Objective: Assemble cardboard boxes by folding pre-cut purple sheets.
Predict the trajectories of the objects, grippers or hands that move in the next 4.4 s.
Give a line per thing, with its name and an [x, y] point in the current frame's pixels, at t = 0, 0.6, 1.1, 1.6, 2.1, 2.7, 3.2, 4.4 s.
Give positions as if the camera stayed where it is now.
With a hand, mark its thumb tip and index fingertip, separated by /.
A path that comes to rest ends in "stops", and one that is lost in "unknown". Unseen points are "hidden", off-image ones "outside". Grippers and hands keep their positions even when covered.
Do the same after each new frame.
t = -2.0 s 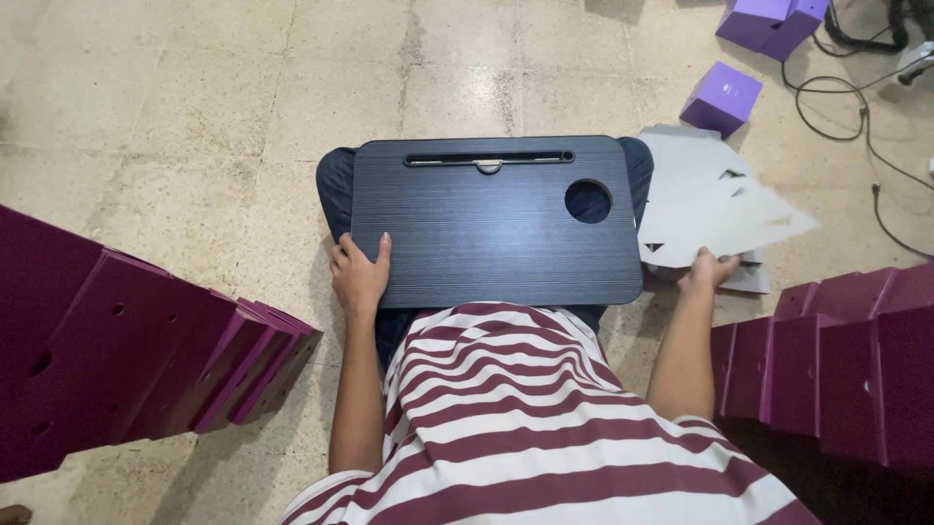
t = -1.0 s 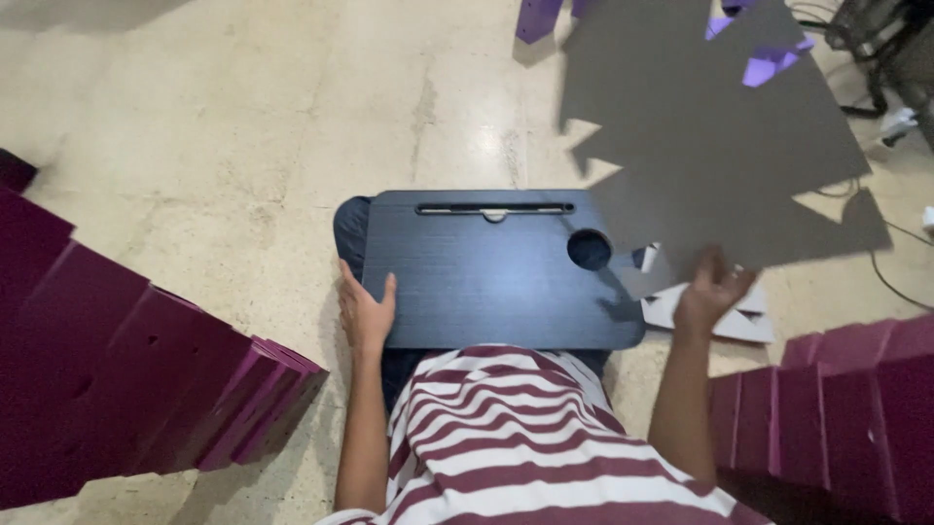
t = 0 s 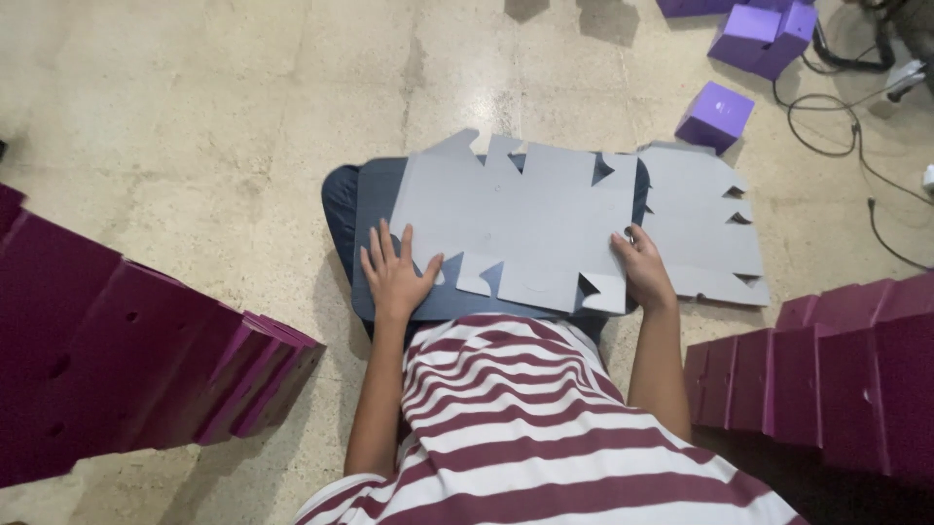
pre-cut cardboard box sheet, grey and magenta: [514, 222] [497, 220] [474, 225] [462, 225] [453, 229] [449, 225] stops
left hand: [443, 258]/[409, 228] [434, 243]/[387, 223] [544, 253]/[536, 220] [518, 238]/[515, 194] [535, 243]/[526, 217] [535, 230]/[525, 203] [533, 231]/[525, 204] [529, 226]/[524, 203]
right hand: [616, 236]/[623, 226] [607, 229]/[606, 220] [579, 224]/[573, 212] [532, 253]/[532, 239] [542, 262]/[540, 256] [537, 270]/[544, 269] [535, 225]/[540, 227] [535, 244]/[539, 249]

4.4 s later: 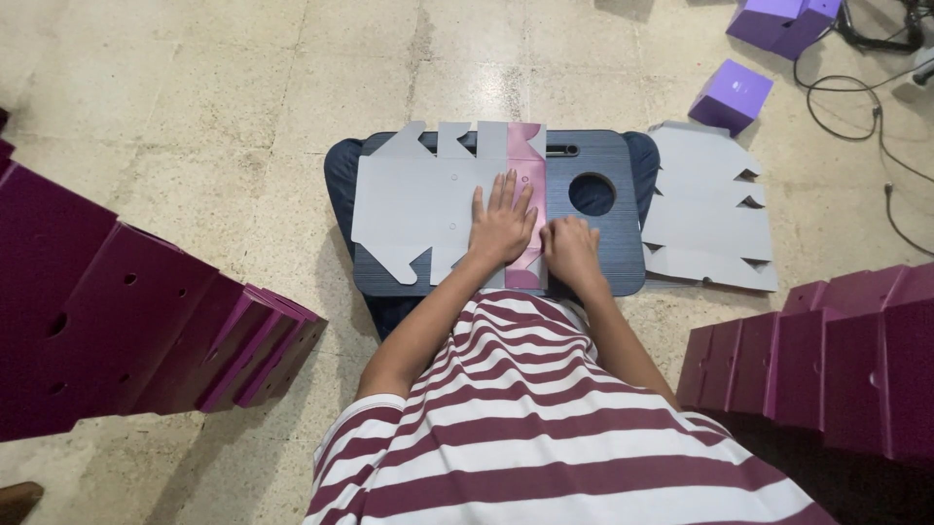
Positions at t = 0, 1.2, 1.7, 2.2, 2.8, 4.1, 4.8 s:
pre-cut cardboard box sheet, grey and magenta: [452, 206] [453, 205] [451, 205] [451, 211] [471, 204] [495, 203] [479, 206]
left hand: [537, 210]/[532, 186] [539, 215]/[531, 187] [538, 213]/[530, 188] [557, 217]/[531, 191] [563, 188]/[548, 185] [535, 217]/[505, 188] [524, 216]/[509, 174]
right hand: [543, 228]/[547, 234] [541, 159]/[548, 161] [544, 240]/[549, 243] [548, 248]/[549, 246] [556, 239]/[555, 236] [540, 247]/[541, 238] [531, 257]/[527, 250]

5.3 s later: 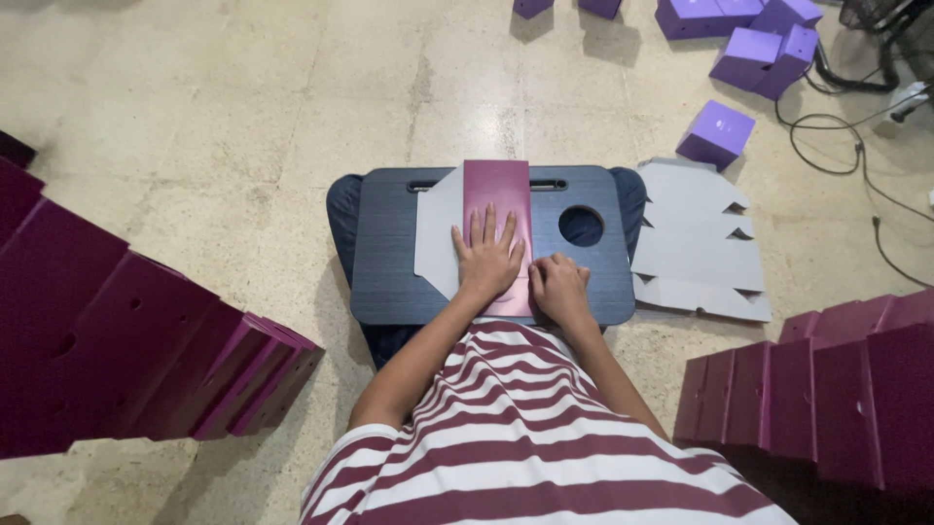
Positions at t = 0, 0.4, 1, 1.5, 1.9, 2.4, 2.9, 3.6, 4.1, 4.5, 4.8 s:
right hand: [530, 268]/[533, 267] [537, 236]/[539, 237] [527, 276]/[531, 277] [526, 220]/[531, 226] [526, 191]/[531, 196] [533, 191]/[537, 197] [526, 290]/[534, 294] [523, 291]/[527, 291] stops

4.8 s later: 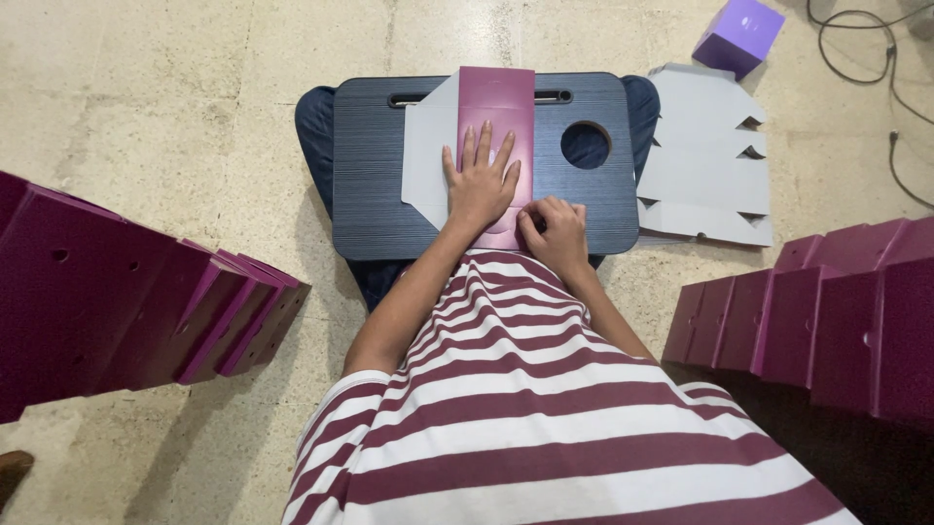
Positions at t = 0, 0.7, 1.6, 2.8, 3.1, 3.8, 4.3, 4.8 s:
pre-cut cardboard box sheet, grey and magenta: [477, 156] [478, 157] [478, 157] [492, 166] [493, 155] [314, 177] [429, 126] [469, 140]
left hand: [519, 164]/[515, 136] [519, 164]/[514, 135] [501, 146]/[501, 139] [576, 201]/[593, 172] [584, 199]/[599, 181] [423, 161]/[385, 142] [501, 175]/[483, 163] [534, 187]/[531, 169]
right hand: [519, 217]/[523, 215] [518, 216]/[522, 215] [521, 212]/[524, 208] [533, 211]/[536, 198] [537, 224]/[543, 201] [555, 192]/[564, 155] [551, 194]/[551, 179] [529, 219]/[527, 201]

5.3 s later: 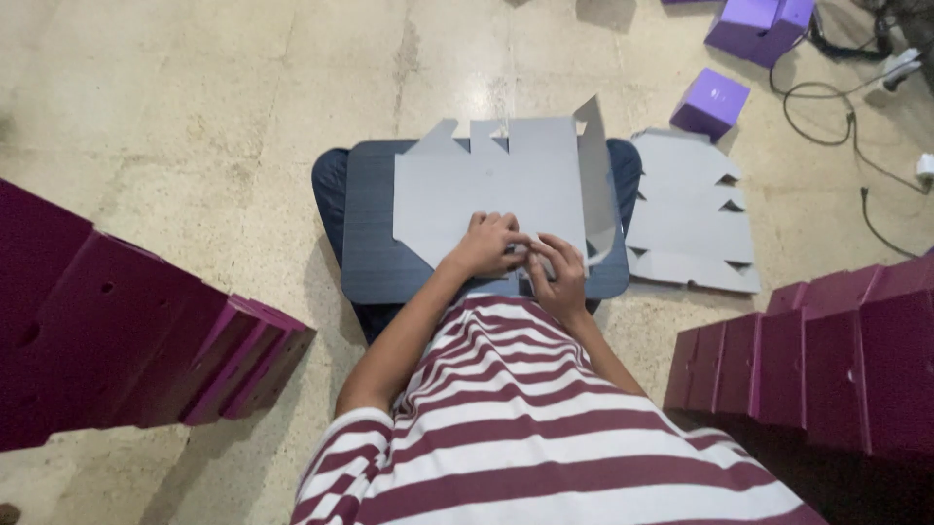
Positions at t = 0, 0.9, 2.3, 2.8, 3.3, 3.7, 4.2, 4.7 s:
pre-cut cardboard box sheet, grey and magenta: [508, 193] [517, 194] [539, 194] stops
left hand: [526, 260]/[526, 245] [452, 201]/[434, 182] [477, 231]/[472, 230] [468, 210]/[465, 215] [479, 247]/[471, 248] [476, 235]/[468, 240] [475, 223]/[467, 228] [476, 193]/[467, 198]
right hand: [529, 256]/[530, 244] [508, 258]/[511, 232] [506, 260]/[503, 235] stops

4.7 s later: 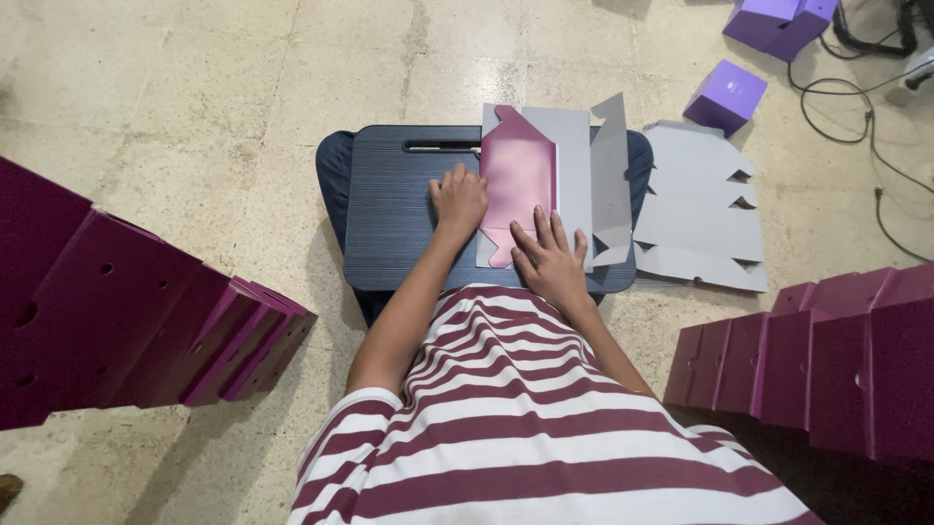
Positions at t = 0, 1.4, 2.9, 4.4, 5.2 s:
pre-cut cardboard box sheet, grey and magenta: [552, 185] [550, 186] [533, 192] [433, 198] [437, 197]
left hand: [485, 182]/[476, 187] [479, 152]/[471, 154] [491, 277]/[474, 221] [435, 234]/[386, 214] [525, 232]/[516, 215]
right hand: [513, 251]/[510, 225] [510, 252]/[507, 226] [501, 237]/[510, 208] [505, 241]/[508, 242] [530, 235]/[567, 198]

